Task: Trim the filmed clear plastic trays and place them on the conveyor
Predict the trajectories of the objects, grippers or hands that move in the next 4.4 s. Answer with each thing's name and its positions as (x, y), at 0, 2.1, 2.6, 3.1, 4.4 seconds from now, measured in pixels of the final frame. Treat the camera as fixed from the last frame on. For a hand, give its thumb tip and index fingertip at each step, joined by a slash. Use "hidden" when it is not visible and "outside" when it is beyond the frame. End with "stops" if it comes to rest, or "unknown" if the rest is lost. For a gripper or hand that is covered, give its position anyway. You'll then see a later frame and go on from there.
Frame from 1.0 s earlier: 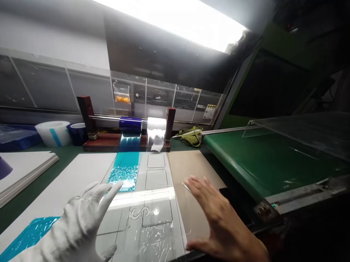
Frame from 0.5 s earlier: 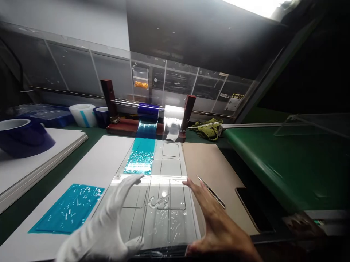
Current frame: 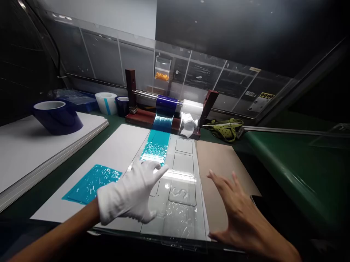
clear plastic tray: (178, 204) hidden (178, 236) (198, 261) (186, 223)
slim metal trimming knife: hidden (224, 192) (219, 247) outside (240, 206)
right hand: (207, 227)/(207, 172) (213, 173)/(215, 173) (219, 233)/(206, 235) outside (226, 197)/(226, 193)

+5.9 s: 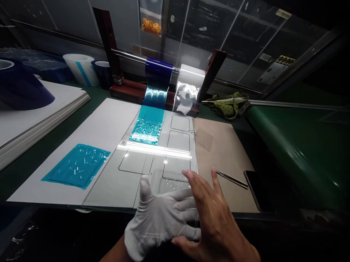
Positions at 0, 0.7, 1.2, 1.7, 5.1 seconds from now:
clear plastic tray: (174, 207) (175, 216) (171, 216) hidden (189, 187)
left hand: (143, 176)/(201, 186) (123, 176)/(161, 169) (169, 174)/(160, 181) (175, 183)/(161, 180) (189, 179)/(199, 158)
right hand: (178, 229)/(189, 174) (187, 235)/(199, 185) (184, 231)/(192, 185) unknown

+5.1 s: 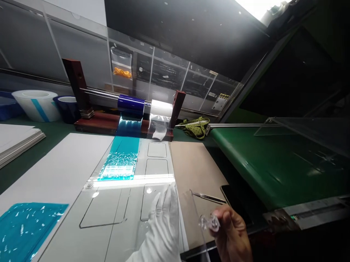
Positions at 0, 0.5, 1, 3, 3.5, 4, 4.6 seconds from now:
clear plastic tray: (167, 227) (163, 248) (156, 246) hidden hidden outside outside
slim metal trimming knife: (209, 197) (209, 197) (209, 197) (209, 197) (209, 197) (206, 214) outside
clear film scrap: (208, 222) (189, 229) (180, 226) hidden hidden hidden hidden
left hand: (168, 216)/(172, 191) outside/(169, 199) (160, 257)/(160, 202) unknown
right hand: (224, 212)/(214, 218) (200, 220)/(189, 225) (184, 224)/(181, 236) unknown

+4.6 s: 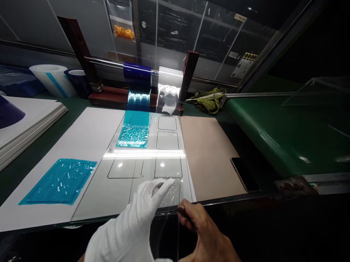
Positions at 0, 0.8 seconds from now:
clear plastic tray: (163, 222) (173, 219)
left hand: outside/(168, 184) (177, 247)/(186, 180)
right hand: outside/(181, 228) outside/(188, 231)

